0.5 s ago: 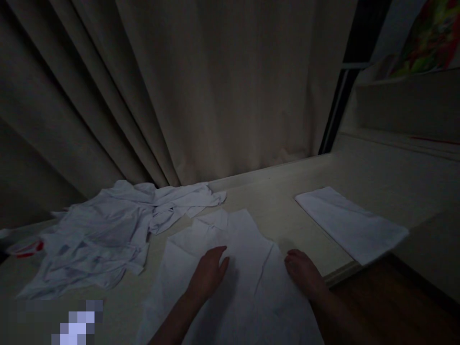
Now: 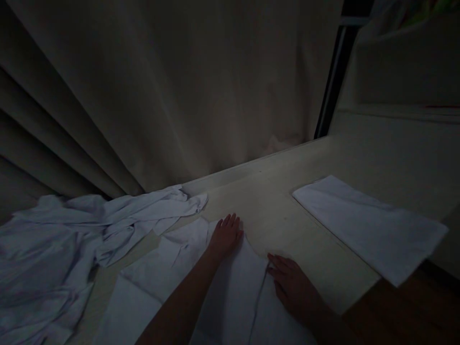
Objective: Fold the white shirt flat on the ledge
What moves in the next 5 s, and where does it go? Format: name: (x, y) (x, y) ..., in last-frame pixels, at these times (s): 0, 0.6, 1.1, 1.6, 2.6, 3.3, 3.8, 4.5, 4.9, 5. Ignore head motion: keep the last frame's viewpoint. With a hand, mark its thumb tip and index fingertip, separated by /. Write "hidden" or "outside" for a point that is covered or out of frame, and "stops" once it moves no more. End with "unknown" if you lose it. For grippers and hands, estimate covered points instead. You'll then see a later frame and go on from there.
white collared button-up shirt: (198, 297) (203, 295) (203, 295) (197, 296) (191, 308) (198, 303) (194, 311) (194, 304) (198, 300) (199, 299)
left hand: (241, 232)/(240, 219) (247, 231)/(237, 218) (247, 231)/(236, 217) (248, 231)/(238, 217) (132, 285)/(127, 272) (154, 274)/(140, 263) (150, 286)/(137, 270) (153, 269)/(145, 257) (163, 261)/(150, 253) (164, 261)/(150, 253)
right hand: (280, 282)/(266, 269) (279, 283)/(269, 264) (274, 283)/(266, 265) (261, 285)/(256, 260) (230, 255)/(234, 232) (220, 235)/(229, 220) (213, 247)/(222, 226) (209, 238)/(217, 222) stops

